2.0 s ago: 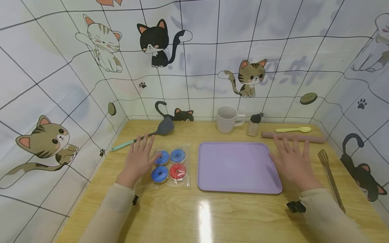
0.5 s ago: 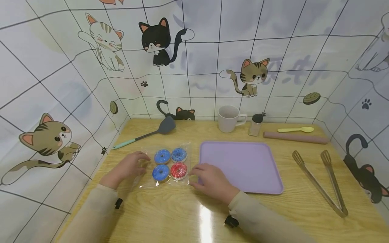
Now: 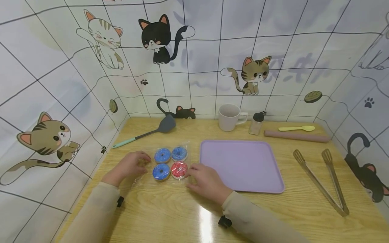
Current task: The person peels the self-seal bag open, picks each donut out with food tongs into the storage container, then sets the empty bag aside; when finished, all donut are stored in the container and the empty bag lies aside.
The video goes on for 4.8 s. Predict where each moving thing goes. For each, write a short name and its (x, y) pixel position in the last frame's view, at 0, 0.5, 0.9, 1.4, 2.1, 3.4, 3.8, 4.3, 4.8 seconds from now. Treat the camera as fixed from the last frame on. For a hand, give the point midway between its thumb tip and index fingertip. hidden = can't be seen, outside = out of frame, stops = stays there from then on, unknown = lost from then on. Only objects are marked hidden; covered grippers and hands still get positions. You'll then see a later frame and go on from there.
right hand: (188, 182) (189, 181) (192, 180) (198, 179) (193, 170) (195, 171) (197, 172) (190, 164) (190, 166)

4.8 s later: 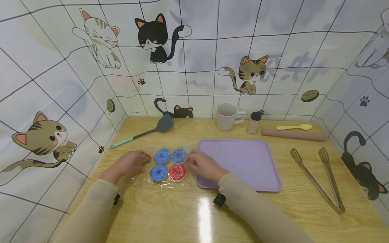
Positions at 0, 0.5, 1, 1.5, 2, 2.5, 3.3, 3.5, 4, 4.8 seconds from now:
left hand: (150, 166) (150, 166) (151, 166) (151, 166) (150, 166) (151, 165) (153, 165) (153, 165) (159, 160) (184, 161)
right hand: (188, 165) (192, 165) (199, 167) (192, 160) (194, 161) (200, 162) (208, 159) (206, 159) (201, 166) (200, 168)

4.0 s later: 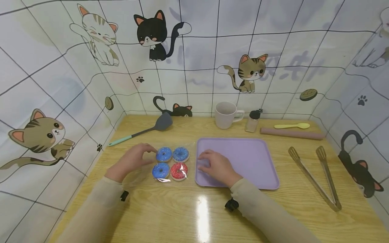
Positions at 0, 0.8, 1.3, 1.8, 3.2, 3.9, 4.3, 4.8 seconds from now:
left hand: (158, 158) (183, 160) (183, 160) (181, 157) (178, 155) (177, 154) (174, 153) (173, 154)
right hand: (200, 164) (199, 167) (198, 167) (199, 168) (193, 154) (195, 152) (219, 156) (268, 161)

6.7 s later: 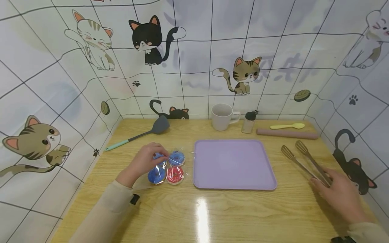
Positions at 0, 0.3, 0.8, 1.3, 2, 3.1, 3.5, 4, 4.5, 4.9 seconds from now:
metal food tongs: (310, 167) (296, 165) (266, 166) (235, 164) (211, 161) (203, 161) (206, 160) (222, 161) (250, 160) (271, 159)
blue sprinkled donut: (177, 159) (177, 159) (177, 159) (177, 159) (177, 159) (177, 159) (178, 156) (192, 156) (220, 153) (240, 147)
right hand: (318, 172) (303, 170) (275, 171) (244, 167) (219, 164) (210, 163) (213, 162) (230, 164) (259, 165) (280, 163)

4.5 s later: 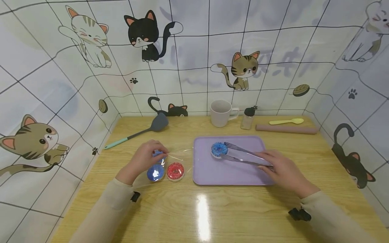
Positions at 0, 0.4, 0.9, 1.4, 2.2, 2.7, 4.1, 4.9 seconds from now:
metal food tongs: (249, 157) (270, 155) (277, 156) (278, 156) (241, 159) (220, 159) (207, 166) (203, 167)
blue sprinkled donut: (219, 150) (239, 144) (247, 144) stops
right hand: (258, 161) (279, 159) (287, 161) (287, 162) (251, 162) (231, 161) (215, 165) (212, 167)

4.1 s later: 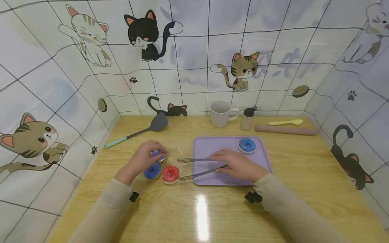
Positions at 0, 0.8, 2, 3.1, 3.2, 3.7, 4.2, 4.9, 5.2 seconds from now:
metal food tongs: (205, 166) (202, 167) (240, 153) (243, 152) (242, 152) (232, 158) (210, 165) (190, 166) (186, 167)
red sprinkled donut: (170, 174) (172, 171) (210, 148) (213, 144) stops
right hand: (214, 166) (211, 168) (251, 156) (252, 155) (252, 155) (241, 160) (220, 166) (196, 167) (191, 167)

